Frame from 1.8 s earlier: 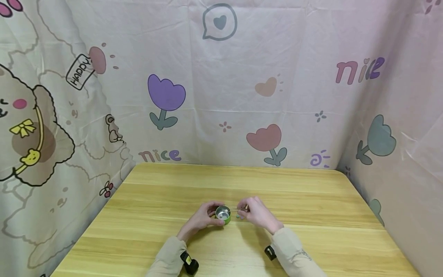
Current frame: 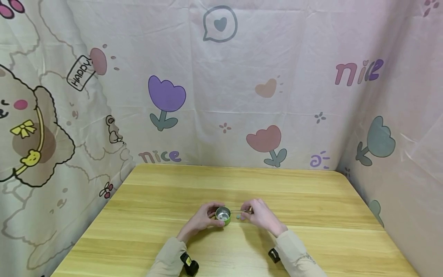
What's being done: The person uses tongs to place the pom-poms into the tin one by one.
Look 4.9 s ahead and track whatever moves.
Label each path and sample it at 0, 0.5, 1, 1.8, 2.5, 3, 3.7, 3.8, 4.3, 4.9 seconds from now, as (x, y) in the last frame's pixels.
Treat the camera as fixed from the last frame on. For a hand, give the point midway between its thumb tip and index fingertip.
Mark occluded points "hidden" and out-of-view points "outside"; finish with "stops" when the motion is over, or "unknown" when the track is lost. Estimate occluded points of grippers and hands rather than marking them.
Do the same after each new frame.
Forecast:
thin gold metal tongs: (240, 212) (245, 211) (254, 211) (263, 214) (263, 217) (263, 218) (261, 218) (261, 218) (262, 217) (261, 211)
right hand: (236, 218) (240, 216) (249, 215) (261, 219) (260, 222) (260, 223) (259, 224) (259, 224) (259, 223) (257, 216)

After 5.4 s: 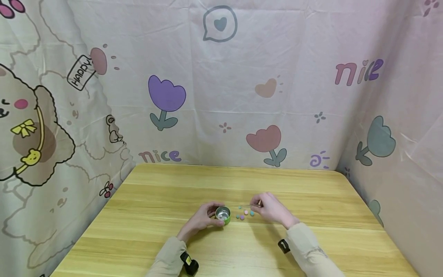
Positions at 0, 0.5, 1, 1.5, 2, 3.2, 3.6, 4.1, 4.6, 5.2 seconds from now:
thin gold metal tongs: (252, 205) (240, 205) (235, 208) (236, 208) (236, 208) (255, 210) (261, 210) stops
small teal pom-pom: (241, 207) (230, 208) (225, 211) (225, 212) (225, 215) hidden hidden hidden hidden hidden
right hand: (247, 210) (237, 209) (232, 213) (232, 214) (232, 213) (250, 214) (258, 215) stops

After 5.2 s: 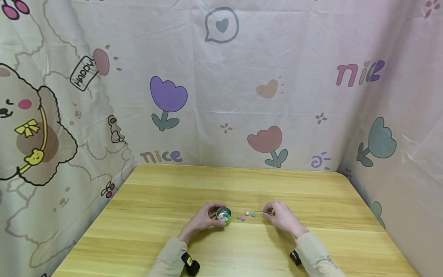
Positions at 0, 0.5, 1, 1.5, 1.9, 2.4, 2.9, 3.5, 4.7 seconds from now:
thin gold metal tongs: (263, 212) (262, 212) (262, 212) (263, 212) (264, 211) (264, 210) (262, 209) (255, 208) (238, 208)
teal pom-pom: (253, 214) (253, 214) (253, 214) (252, 214) (253, 212) (253, 211) (250, 209) (244, 208) (228, 211)
right hand: (261, 217) (260, 218) (259, 218) (260, 218) (260, 216) (261, 215) (258, 213) (251, 212) (234, 213)

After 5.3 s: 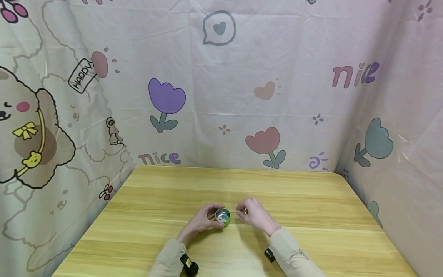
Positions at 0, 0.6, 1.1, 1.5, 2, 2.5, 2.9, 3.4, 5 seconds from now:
thin gold metal tongs: (237, 211) (240, 211) (246, 210) (250, 209) (253, 210) (255, 211) stops
right hand: (233, 216) (236, 217) (242, 215) (246, 214) (250, 215) (252, 215) stops

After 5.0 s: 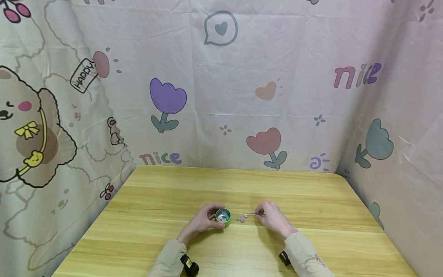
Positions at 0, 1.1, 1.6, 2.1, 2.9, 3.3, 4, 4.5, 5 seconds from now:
thin gold metal tongs: (255, 214) (255, 213) (251, 213) (245, 213) (237, 214) (237, 214) (238, 214) (239, 214) (243, 214)
light pink pom-pom: (246, 215) (245, 214) (241, 213) (235, 214) (227, 214) (226, 215) (224, 218) stops
right hand: (252, 219) (252, 218) (247, 217) (241, 219) (233, 218) (234, 218) (234, 220) (235, 220) (239, 220)

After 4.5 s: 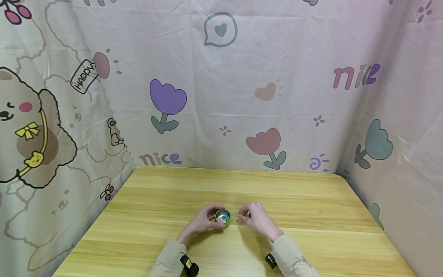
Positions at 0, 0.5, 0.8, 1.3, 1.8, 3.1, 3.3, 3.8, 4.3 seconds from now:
thin gold metal tongs: (239, 214) (243, 214) (246, 215) (252, 217) (252, 218) (252, 218) (252, 216) (247, 214) (242, 211)
purple pom-pom: (242, 220) (242, 220) (242, 220) (242, 220) (242, 220) (242, 219) (241, 218) (237, 215) (232, 212)
right hand: (235, 220) (239, 220) (241, 221) (247, 223) (248, 224) (248, 223) (247, 222) (243, 219) (237, 217)

